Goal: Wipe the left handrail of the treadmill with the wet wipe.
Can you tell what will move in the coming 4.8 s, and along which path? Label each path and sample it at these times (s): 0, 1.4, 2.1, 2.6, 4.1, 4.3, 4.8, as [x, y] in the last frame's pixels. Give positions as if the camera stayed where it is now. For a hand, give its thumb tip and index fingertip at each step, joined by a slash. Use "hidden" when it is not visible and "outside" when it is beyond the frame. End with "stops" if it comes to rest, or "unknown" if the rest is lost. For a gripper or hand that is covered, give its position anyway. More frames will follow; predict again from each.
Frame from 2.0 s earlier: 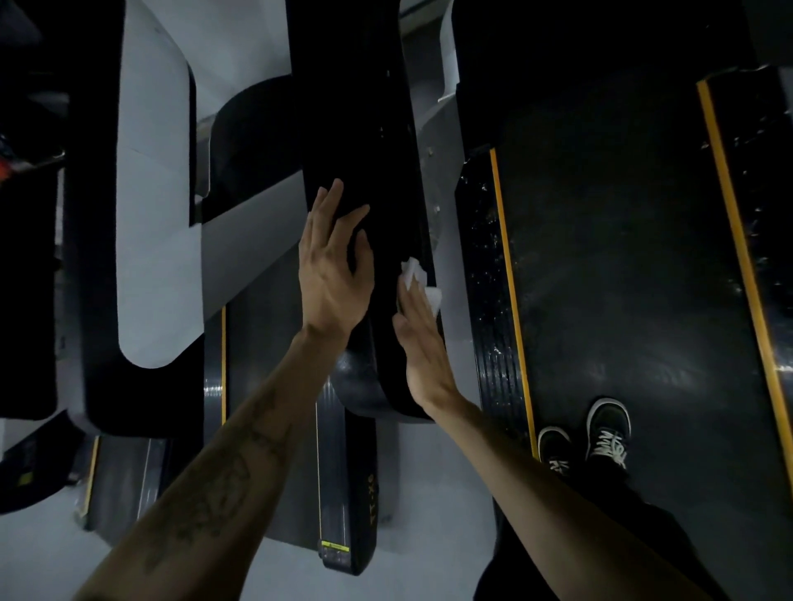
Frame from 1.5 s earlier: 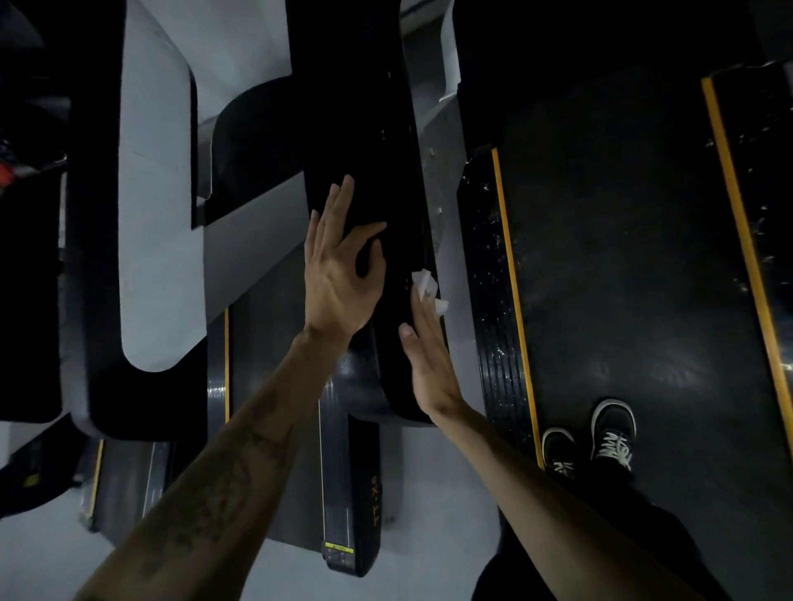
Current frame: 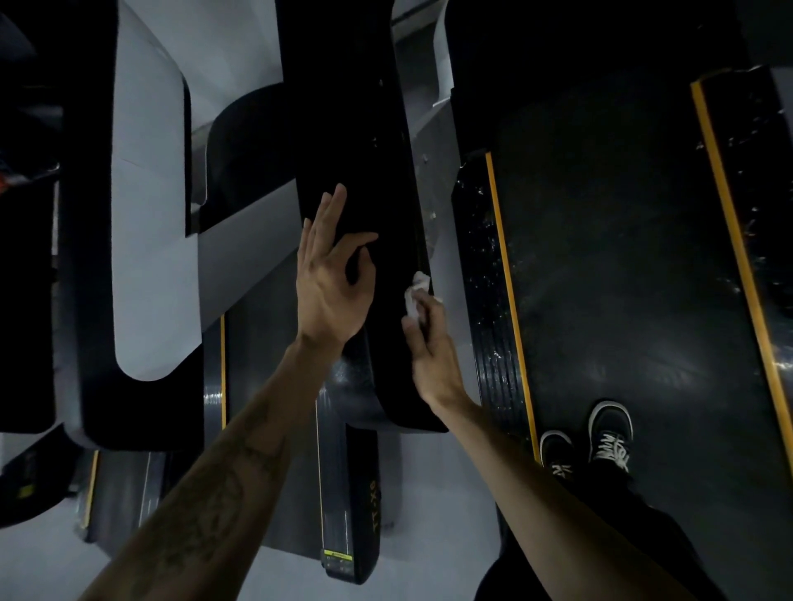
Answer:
white wet wipe: [418, 295] [432, 282] [433, 270] [414, 252] [396, 223] [418, 238] [405, 239]
left hand: [360, 254]/[372, 242] [364, 259]/[378, 244] [361, 249]/[365, 217] [358, 242]/[340, 197] [339, 234]/[334, 199] stops
right hand: [407, 315]/[405, 296] [418, 305]/[428, 282] [418, 298]/[423, 270] [406, 292]/[412, 258] [374, 267]/[373, 230] [398, 264]/[407, 232] [391, 275]/[386, 242]

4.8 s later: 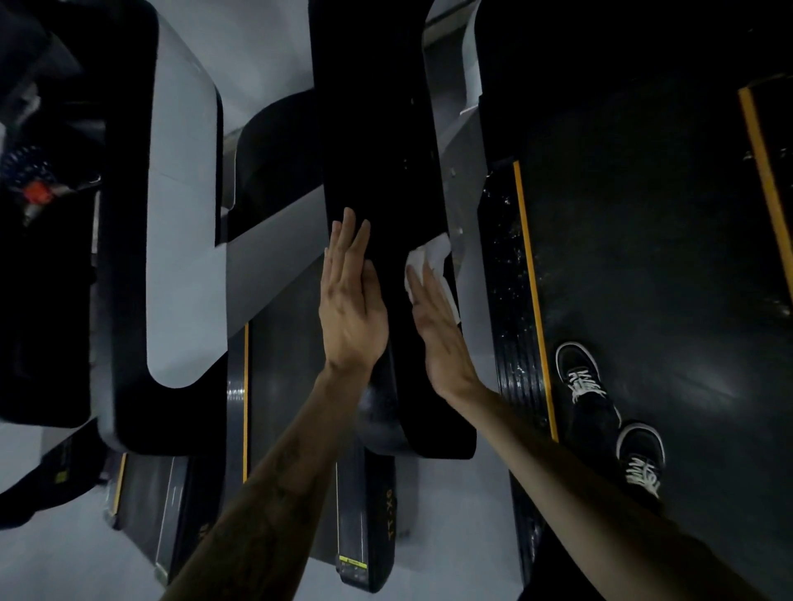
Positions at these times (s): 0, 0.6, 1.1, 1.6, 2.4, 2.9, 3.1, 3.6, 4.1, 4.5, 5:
white wet wipe: [434, 265] [405, 204] [411, 176] [414, 170] [426, 161] [424, 158] [424, 172] [434, 184] [440, 204] [443, 189] [443, 174]
left hand: [364, 261]/[362, 227] [364, 263]/[363, 225] [363, 186]/[366, 162] [365, 162]/[371, 138] [370, 164]/[381, 148] [367, 165]/[380, 151] [368, 167]/[380, 150] [368, 165]/[382, 151] [372, 170]/[385, 151] stops
right hand: [419, 303]/[415, 267] [382, 247]/[383, 211] [387, 215]/[389, 182] [392, 209]/[393, 175] [403, 192]/[408, 160] [400, 187]/[409, 178] [399, 213]/[411, 182] [403, 215]/[418, 187] [415, 236]/[431, 209] [421, 209]/[435, 192] [427, 188]/[437, 174]

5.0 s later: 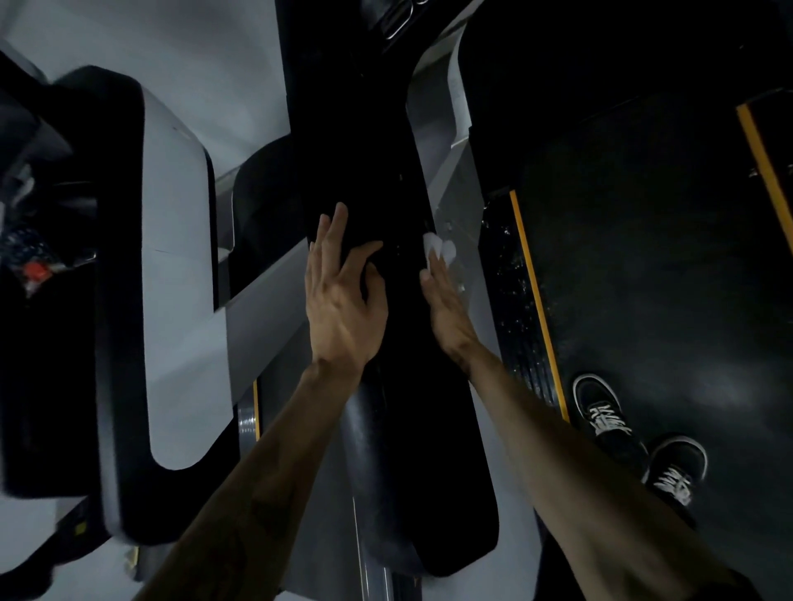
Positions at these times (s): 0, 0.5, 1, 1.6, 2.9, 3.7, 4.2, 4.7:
white wet wipe: [439, 250] [435, 238] [427, 229] [434, 230] [425, 224] [426, 211] [415, 220] [412, 230]
left hand: [366, 270]/[377, 245] [371, 273]/[378, 242] [373, 268]/[374, 241] [362, 213]/[362, 182] [351, 199]/[349, 171] [343, 197]/[337, 164] stops
right hand: [423, 270]/[432, 248] [422, 260]/[431, 238] [414, 255]/[422, 227] [419, 258]/[430, 235] [413, 265]/[419, 236] [411, 239]/[420, 215] [402, 259]/[411, 226] [398, 273]/[404, 237]

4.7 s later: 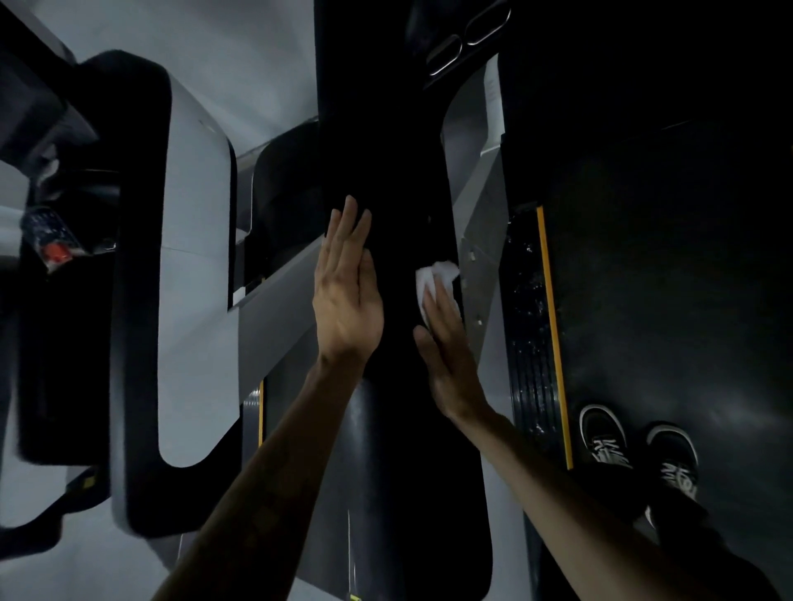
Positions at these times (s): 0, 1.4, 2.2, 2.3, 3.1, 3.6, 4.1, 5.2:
white wet wipe: [436, 280] [409, 219] [398, 197] [406, 187] [435, 238] [440, 242] [453, 250] [442, 218]
left hand: [363, 251]/[364, 215] [359, 249]/[363, 215] [360, 250]/[358, 212] [363, 249]/[360, 215] [375, 221]/[375, 183] [384, 225]/[386, 191] stops
right hand: [418, 325]/[427, 285] [391, 275]/[388, 234] [384, 251]/[378, 210] [392, 229]/[394, 192] [410, 280]/[423, 240] [419, 280]/[431, 246] [428, 277]/[442, 246] [427, 251]/[437, 222]

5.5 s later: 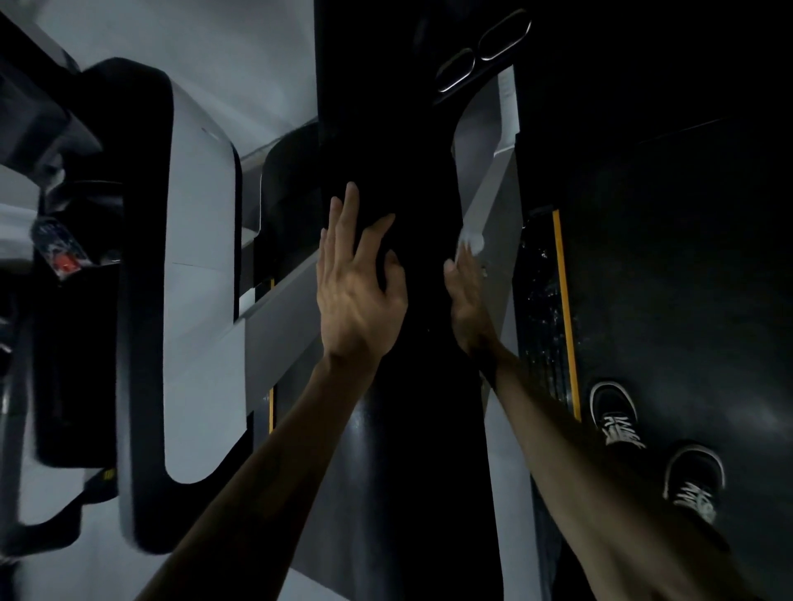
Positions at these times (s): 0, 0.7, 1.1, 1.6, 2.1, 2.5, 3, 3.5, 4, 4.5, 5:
white wet wipe: [470, 243] [472, 244] [449, 222] [451, 191] [436, 175] [444, 177] [445, 184] [443, 213] [428, 219] [426, 204] [425, 205]
left hand: [389, 258]/[389, 218] [389, 258]/[390, 219] [392, 257]/[391, 219] [389, 254]/[387, 220] [387, 251]/[387, 224] [382, 248]/[388, 226] [379, 245]/[385, 222] [375, 237]/[364, 195] [372, 234]/[364, 196] stops
right hand: [447, 267]/[460, 239] [453, 246]/[459, 234] [433, 271]/[442, 235] [425, 226]/[442, 190] [413, 207]/[427, 174] [420, 185]/[439, 159] [420, 202]/[438, 174] [424, 251]/[439, 214] [408, 270]/[414, 227] [409, 249]/[412, 209] [412, 251]/[410, 210]

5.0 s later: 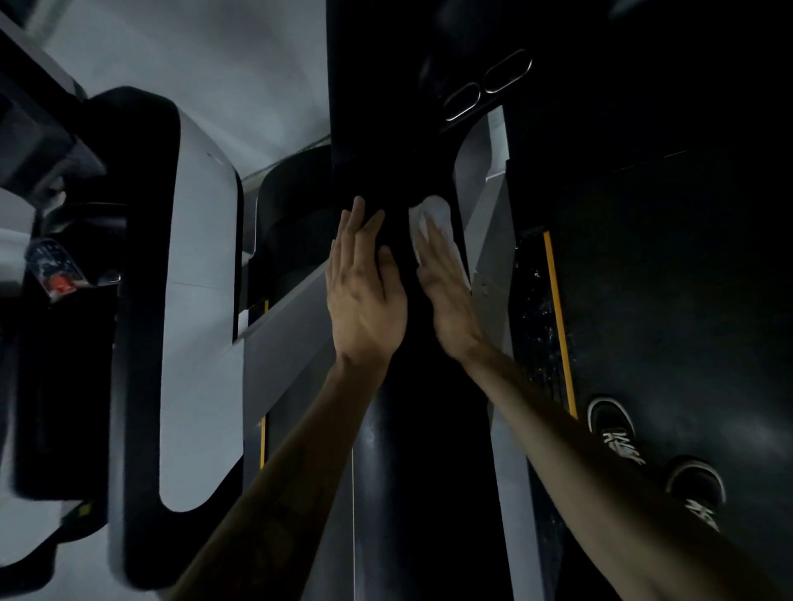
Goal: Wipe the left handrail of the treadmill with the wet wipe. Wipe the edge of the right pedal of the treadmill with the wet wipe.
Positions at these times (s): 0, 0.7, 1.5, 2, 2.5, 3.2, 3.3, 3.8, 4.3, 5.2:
white wet wipe: [434, 224] [410, 186] [430, 192] [412, 229] [440, 201] outside hidden hidden hidden hidden
left hand: [379, 249]/[377, 213] [375, 247]/[376, 216] [375, 249]/[376, 218] [371, 245]/[376, 218] [389, 232]/[373, 203] outside outside unknown
right hand: [422, 267]/[419, 229] [398, 238]/[395, 195] [413, 220]/[418, 187] [411, 284]/[409, 250] [444, 249]/[438, 186] outside outside unknown

